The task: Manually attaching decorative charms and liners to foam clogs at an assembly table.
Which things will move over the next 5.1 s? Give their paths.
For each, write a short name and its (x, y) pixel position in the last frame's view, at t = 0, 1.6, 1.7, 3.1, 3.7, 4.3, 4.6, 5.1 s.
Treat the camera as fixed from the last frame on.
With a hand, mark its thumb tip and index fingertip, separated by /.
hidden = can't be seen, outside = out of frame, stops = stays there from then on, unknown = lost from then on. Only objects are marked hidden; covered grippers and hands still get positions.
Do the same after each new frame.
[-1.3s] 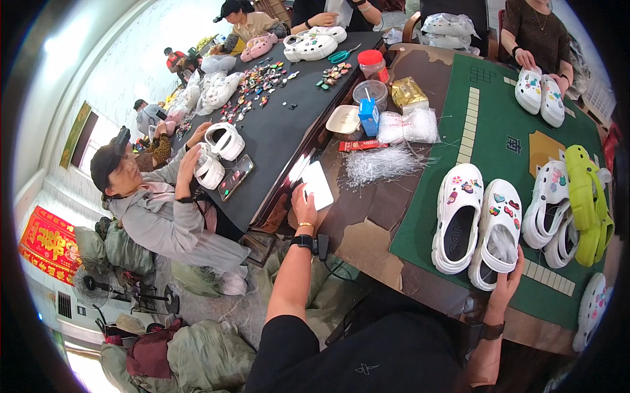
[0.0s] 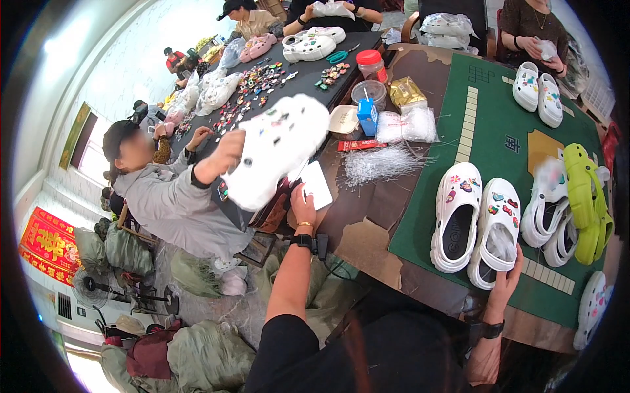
pair of white clogs with pink and red charms: (477, 224) (475, 218) (475, 218) (477, 211) (502, 202) (511, 133) (507, 137) (507, 137)
pair of white clogs with multicolored charms: (276, 149) (340, 178) (339, 179) (344, 180) (376, 216) (425, 222) (442, 216) (446, 224)
left hand: (309, 194)/(303, 184) (337, 193)/(316, 191) (340, 192)/(317, 190) (341, 181)/(336, 181) (368, 229)/(356, 229) (421, 234)/(416, 228) (444, 225)/(435, 220) (383, 227)/(376, 212)
right hand: (504, 262)/(517, 245) (471, 235)/(485, 221) (472, 236)/(486, 224) (476, 232)/(488, 226) (513, 211)/(517, 208) (511, 159)/(513, 152) (505, 188)/(505, 184) (508, 228)/(506, 222)

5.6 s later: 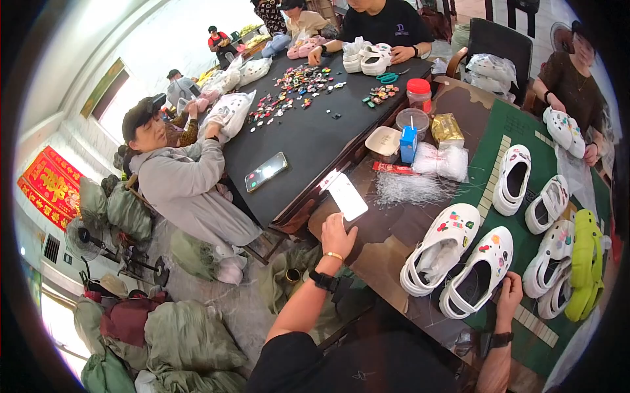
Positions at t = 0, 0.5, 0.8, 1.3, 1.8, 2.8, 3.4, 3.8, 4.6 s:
left hand: (353, 229)/(343, 215) (339, 206)/(341, 192) (338, 192)/(339, 185) (336, 204)/(339, 191) (373, 212)/(372, 204) (388, 205)/(382, 206) (334, 189)/(335, 187) stops

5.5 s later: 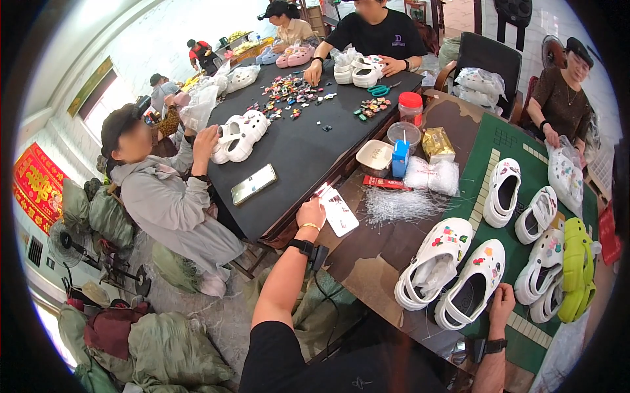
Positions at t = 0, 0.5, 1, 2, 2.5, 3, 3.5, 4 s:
left hand: (322, 204)/(320, 200) (325, 204)/(322, 204) (328, 207)/(323, 203) (330, 215)/(332, 211) (330, 212)/(329, 209) (333, 214)/(330, 210) (334, 216)/(331, 207) (326, 210)/(328, 204)

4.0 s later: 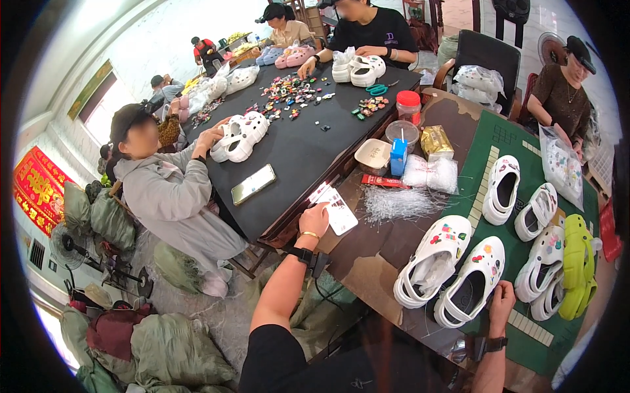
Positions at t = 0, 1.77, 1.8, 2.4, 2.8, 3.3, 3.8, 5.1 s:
left hand: (326, 209)/(327, 203) (331, 210)/(328, 207) (332, 210)/(329, 207) (331, 213)/(326, 206) (326, 213)/(324, 209) (327, 214)/(325, 211) (326, 216)/(324, 212) (352, 234)/(351, 230)

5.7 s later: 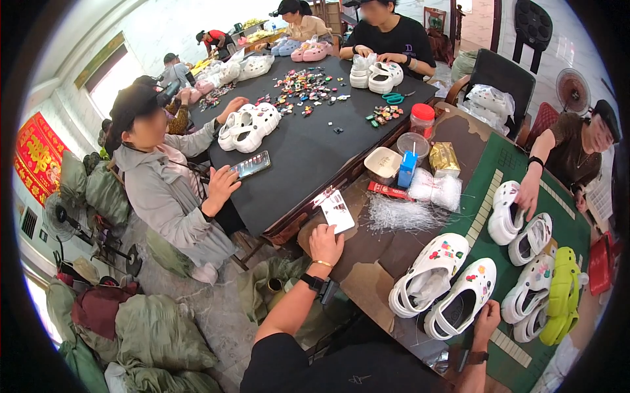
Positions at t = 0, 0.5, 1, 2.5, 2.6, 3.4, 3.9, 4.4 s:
left hand: (341, 236)/(335, 227) (338, 237)/(333, 231) (337, 238)/(330, 227) (337, 240)/(333, 231) (338, 241)/(334, 232) (342, 232)/(331, 214) (331, 241)/(324, 221) (349, 220)/(334, 201)

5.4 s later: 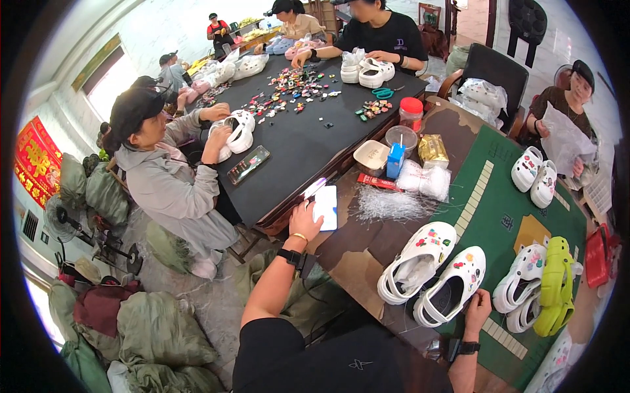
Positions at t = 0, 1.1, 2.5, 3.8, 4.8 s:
left hand: (322, 218)/(313, 202) (320, 218)/(317, 202) (319, 220)/(316, 205) (323, 229)/(312, 217) (322, 225)/(304, 208)

